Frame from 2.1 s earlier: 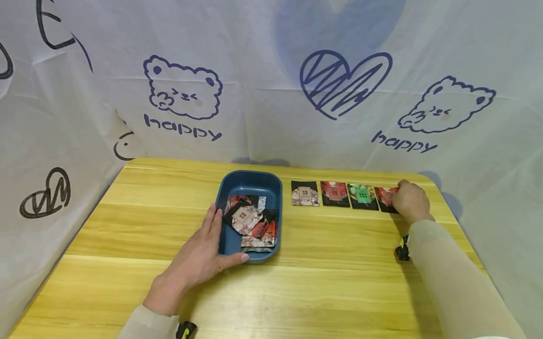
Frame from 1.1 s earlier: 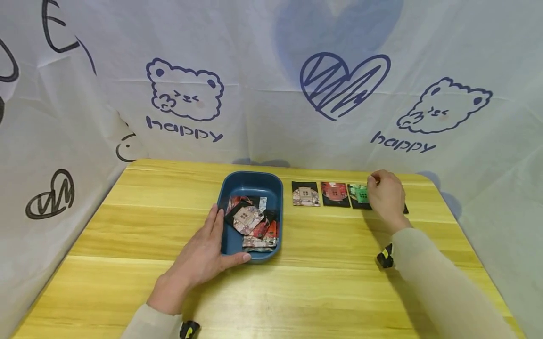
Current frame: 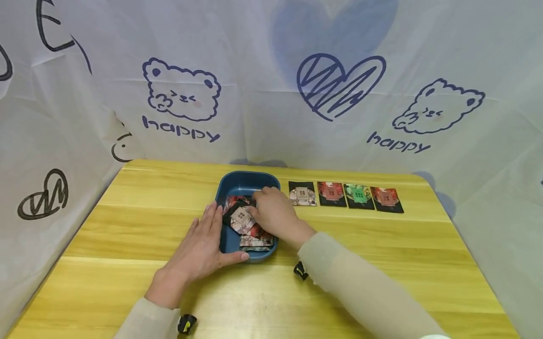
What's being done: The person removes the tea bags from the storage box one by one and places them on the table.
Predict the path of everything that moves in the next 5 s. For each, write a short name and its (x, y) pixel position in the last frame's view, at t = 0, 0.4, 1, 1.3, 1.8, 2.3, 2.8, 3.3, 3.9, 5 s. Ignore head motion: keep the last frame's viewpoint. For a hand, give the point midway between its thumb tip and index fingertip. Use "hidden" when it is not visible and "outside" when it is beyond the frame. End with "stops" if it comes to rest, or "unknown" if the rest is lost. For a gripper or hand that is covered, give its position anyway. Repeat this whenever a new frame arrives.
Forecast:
beige and black tea bag: (241, 218) (239, 217) (243, 221) (244, 224) (247, 220) (265, 213) (275, 218) (285, 222) (300, 217) (315, 226)
right hand: (250, 202) (245, 212) (246, 210) (248, 209) (250, 210) (266, 199) (273, 202) (285, 206) (300, 203) (316, 210)

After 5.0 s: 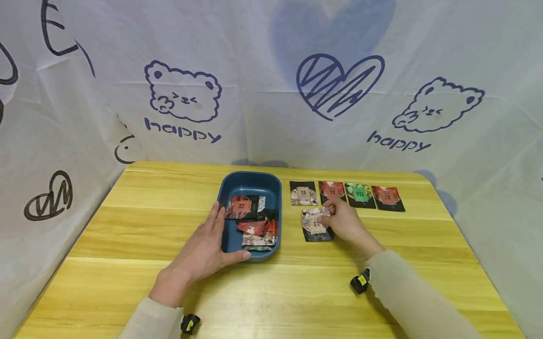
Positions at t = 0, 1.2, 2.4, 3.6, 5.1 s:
beige and black tea bag: (316, 225) (305, 222) hidden (305, 222) (305, 222)
reddish-brown and black tea bag: (242, 207) (242, 207) (242, 207) (236, 208) (273, 199)
right hand: (317, 209) (307, 208) (252, 191) (238, 201) (270, 184)

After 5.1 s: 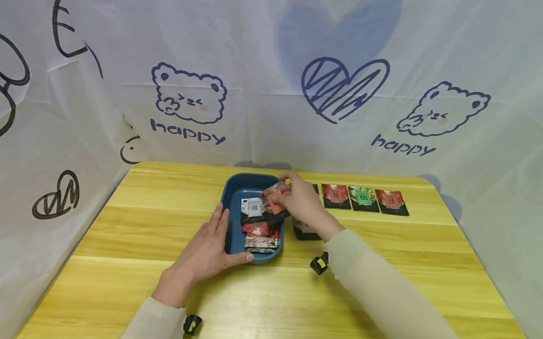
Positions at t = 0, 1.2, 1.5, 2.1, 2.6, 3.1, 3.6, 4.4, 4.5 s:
reddish-brown and black tea bag: (277, 201) (344, 219) (341, 224) stops
right hand: (274, 186) (343, 203) (340, 208) (340, 211) (339, 213) (339, 215) (339, 209) (285, 188) (279, 188)

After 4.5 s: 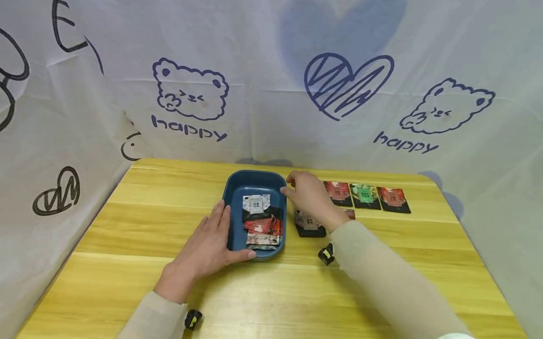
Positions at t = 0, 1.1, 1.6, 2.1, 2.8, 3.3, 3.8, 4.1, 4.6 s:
white and black tea bag: (256, 206) (247, 209) (249, 217) (252, 221) (274, 214) (285, 212) (330, 204) (362, 207) (379, 222)
right hand: (281, 186) (249, 205) (250, 210) (252, 206) (269, 198) (284, 198) (325, 191) (356, 195) (372, 208)

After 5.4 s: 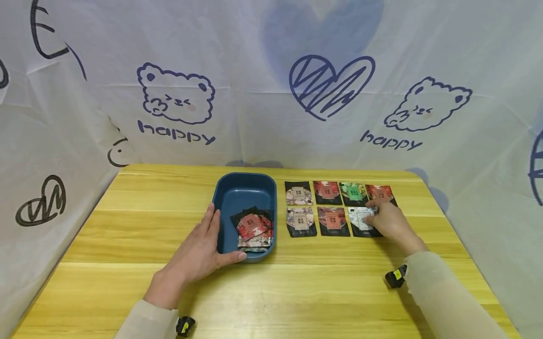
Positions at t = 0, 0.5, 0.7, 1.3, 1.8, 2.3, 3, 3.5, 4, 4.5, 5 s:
right hand: (358, 210) (359, 210) (360, 210) (337, 193) (272, 194) (249, 203) (243, 217) (241, 211) (244, 210) (244, 204) (248, 199)

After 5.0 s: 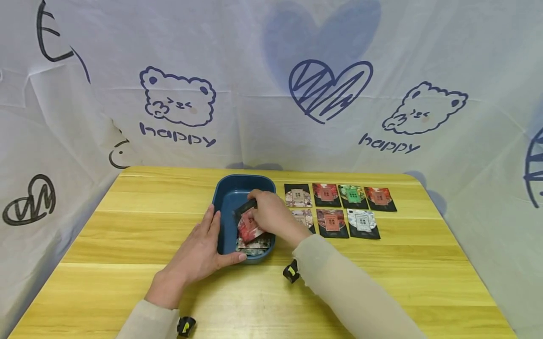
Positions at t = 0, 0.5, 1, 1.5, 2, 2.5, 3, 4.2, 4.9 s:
pinkish-red and black tea bag: (250, 222) (263, 214) (298, 210) (346, 214) (392, 218) (399, 224) (396, 225) stops
right hand: (248, 200) (261, 196) (296, 193) (343, 198) (385, 202) (392, 207) (388, 210) (389, 212) (383, 205)

